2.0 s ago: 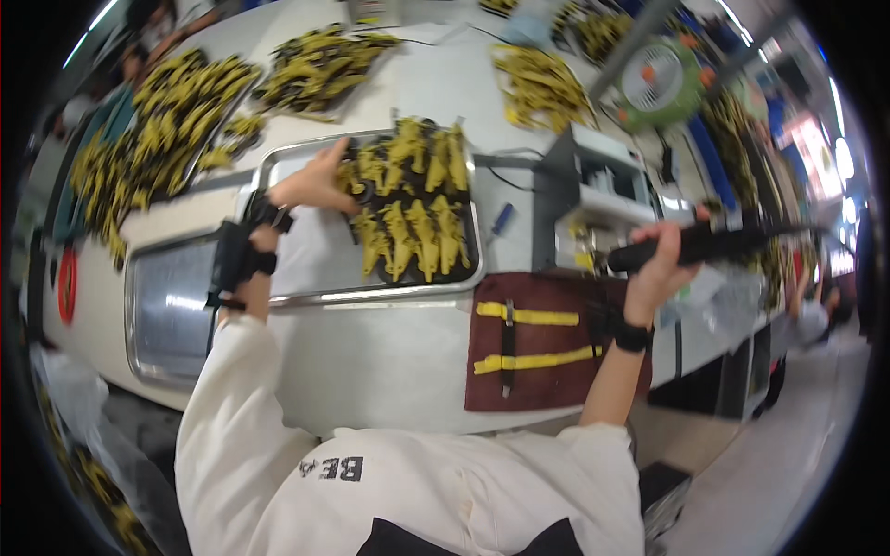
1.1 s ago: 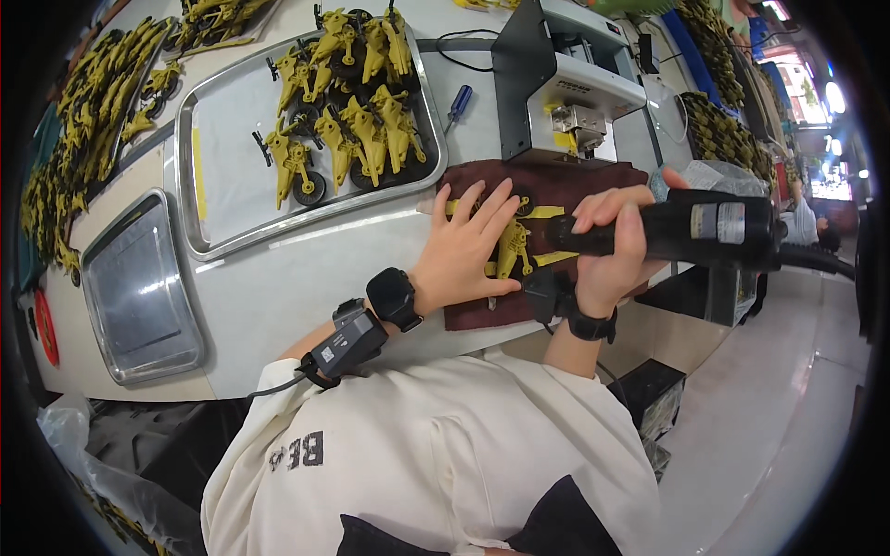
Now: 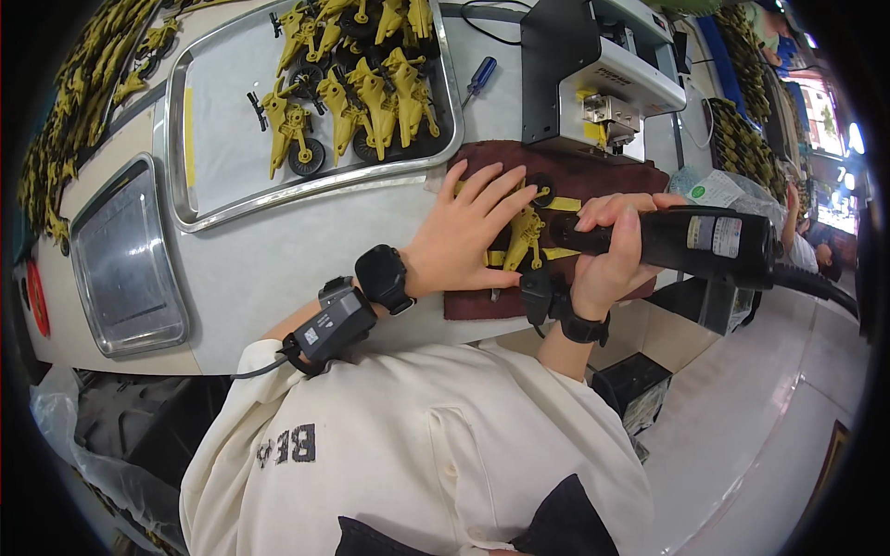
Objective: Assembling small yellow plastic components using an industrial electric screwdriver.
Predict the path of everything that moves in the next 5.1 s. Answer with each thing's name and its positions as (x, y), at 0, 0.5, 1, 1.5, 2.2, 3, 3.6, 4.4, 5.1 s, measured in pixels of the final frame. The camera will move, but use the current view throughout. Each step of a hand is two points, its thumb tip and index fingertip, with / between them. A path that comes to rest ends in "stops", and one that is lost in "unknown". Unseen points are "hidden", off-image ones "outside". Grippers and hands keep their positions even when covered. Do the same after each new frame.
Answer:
black electric screwdriver: (667, 239) (753, 155) (680, 248) (656, 219) (701, 241) (672, 200) (690, 279) (660, 300) (741, 176)
right hand: (628, 206)/(656, 188) (738, 103)/(769, 103) (642, 215)/(698, 170) (592, 189)/(633, 166) (670, 198)/(714, 173) (636, 169)/(668, 151) (659, 245)/(715, 207) (634, 268)/(671, 249) (713, 129)/(741, 119)

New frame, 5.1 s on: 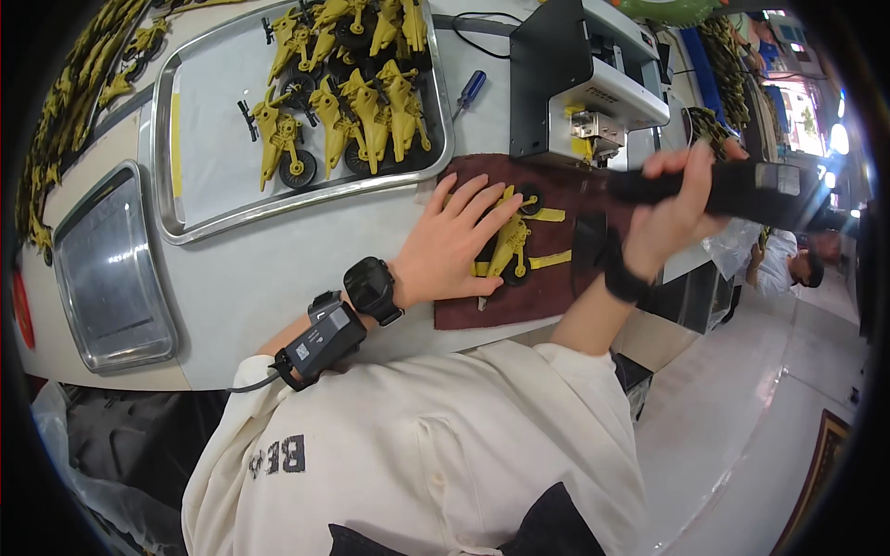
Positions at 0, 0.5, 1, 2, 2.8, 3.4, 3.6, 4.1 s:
black electric screwdriver: (723, 190) (626, 326) (664, 343) (679, 258) (684, 267) (651, 237) (647, 236) (714, 155)
yellow toy motorcycle: (510, 243) (510, 238) (512, 246) (113, 271) stops
yellow toy motorcycle: (278, 139) (278, 139) (278, 139) (279, 142) (514, 229) stops
left hand: (496, 276)/(520, 200) (492, 272)/(521, 199) (495, 276)/(522, 202) (275, 178)/(290, 101) (500, 263)/(523, 188) (493, 266)/(518, 184) (491, 265)/(516, 183) (495, 265)/(510, 174)
right hand: (699, 148)/(725, 137) (609, 355)/(629, 253) (689, 364)/(686, 303) (716, 287)/(696, 211) (716, 329)/(691, 203) (674, 287)/(635, 177) (666, 288)/(624, 181) (749, 187)/(705, 121)

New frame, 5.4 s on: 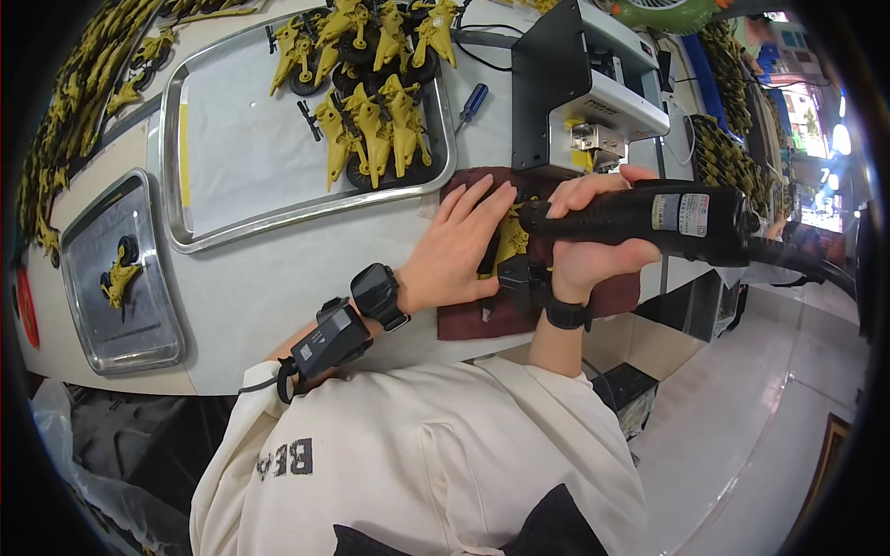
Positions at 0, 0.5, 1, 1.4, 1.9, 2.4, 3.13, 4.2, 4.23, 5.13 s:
black electric screwdriver: (640, 220) (734, 234) (683, 251) (668, 199) (686, 225) (743, 226) (657, 319) (722, 164) (720, 167) (626, 318)
right hand: (668, 267)/(626, 160) (769, 302)/(758, 184) (727, 306)/(701, 180) (698, 233)/(663, 147) (720, 267)/(692, 168) (785, 264)/(765, 172) (676, 385)/(678, 258) (766, 188)/(726, 125) (761, 184)/(716, 122) (634, 384)/(634, 257)

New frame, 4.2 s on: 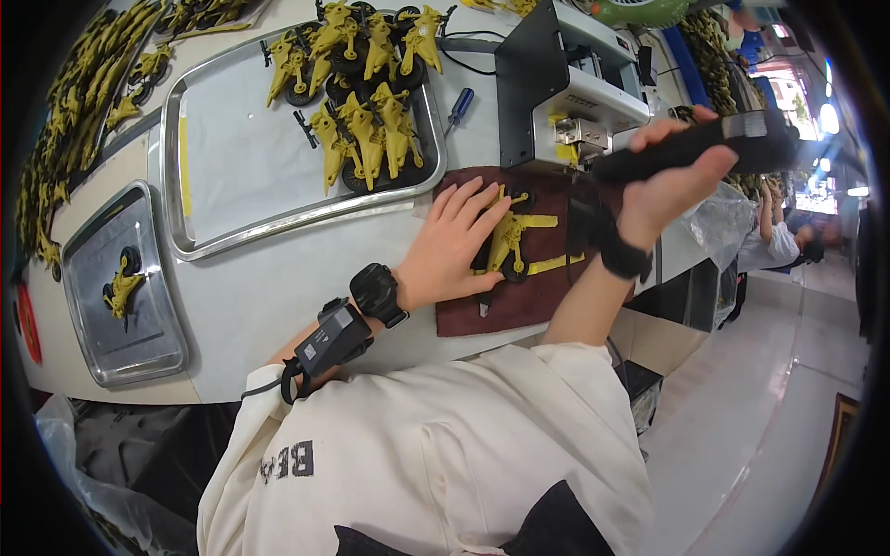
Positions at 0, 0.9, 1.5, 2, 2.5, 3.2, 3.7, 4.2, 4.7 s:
black electric screwdriver: (698, 149) (616, 298) (616, 283) (666, 262) (644, 259) (727, 227) (682, 255) (646, 247) (637, 236)
yellow toy motorcycle: (506, 239) (506, 237) (504, 235) (424, 264) (105, 311) stops
yellow toy motorcycle: (286, 65) (286, 65) (286, 65) (286, 65) (286, 65) (224, 124) (508, 242) stops
left hand: (495, 275)/(511, 201) (492, 273)/(512, 201) (493, 272)/(513, 200) (426, 285)/(426, 198) (175, 207)/(136, 149) (259, 158)/(180, 113) (497, 279)/(516, 210) stops
right hand: (737, 159)/(692, 108) (629, 361)/(620, 240) (609, 343)/(597, 229) (706, 270)/(678, 223) (632, 235)/(661, 218) (753, 269)/(746, 176) (718, 300)/(688, 186) (670, 289)/(640, 183) (658, 271)/(622, 186)

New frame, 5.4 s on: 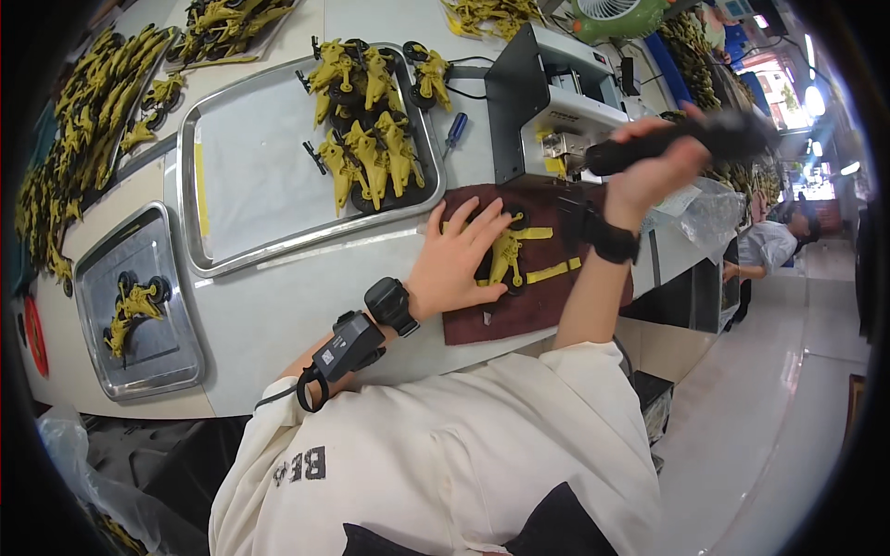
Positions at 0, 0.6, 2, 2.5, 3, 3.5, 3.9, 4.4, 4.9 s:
black electric screwdriver: (681, 145) (618, 232) (674, 152) (632, 208) (635, 228) (634, 253) stops
right hand: (708, 148)/(685, 104) (644, 271)/(609, 175) (710, 157)/(681, 116) (659, 230)/(631, 159) (671, 252)/(643, 182) (692, 300)/(654, 194) (693, 285)/(653, 193) (689, 297)/(651, 195) (688, 293)/(648, 193)

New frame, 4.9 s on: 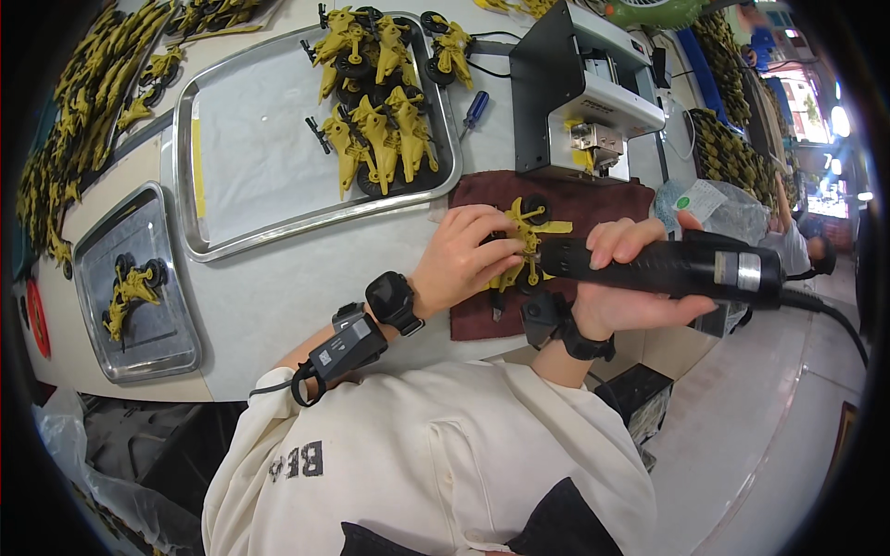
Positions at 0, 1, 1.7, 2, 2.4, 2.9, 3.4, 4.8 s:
black electric screwdriver: (662, 267) (651, 191) (682, 284) (667, 322) (647, 302) (725, 174) (645, 321) (657, 305)
yellow toy motorcycle: (520, 246) (516, 248) (525, 247) (523, 246) (522, 247) (525, 249) (519, 244) (129, 320)
left hand: (513, 268)/(524, 236) (514, 284)/(530, 217) (515, 290)/(532, 217) (510, 285)/(529, 217) (511, 286)/(529, 217) (514, 285)/(533, 218) (508, 282)/(528, 211) (163, 281)/(110, 279)
right hand: (715, 320)/(686, 204) (664, 219)/(628, 158) (709, 346)/(695, 218) (679, 389)/(679, 265) (653, 352)/(643, 249) (766, 200)/(748, 128) (662, 391)/(657, 255) (707, 324)/(697, 263)

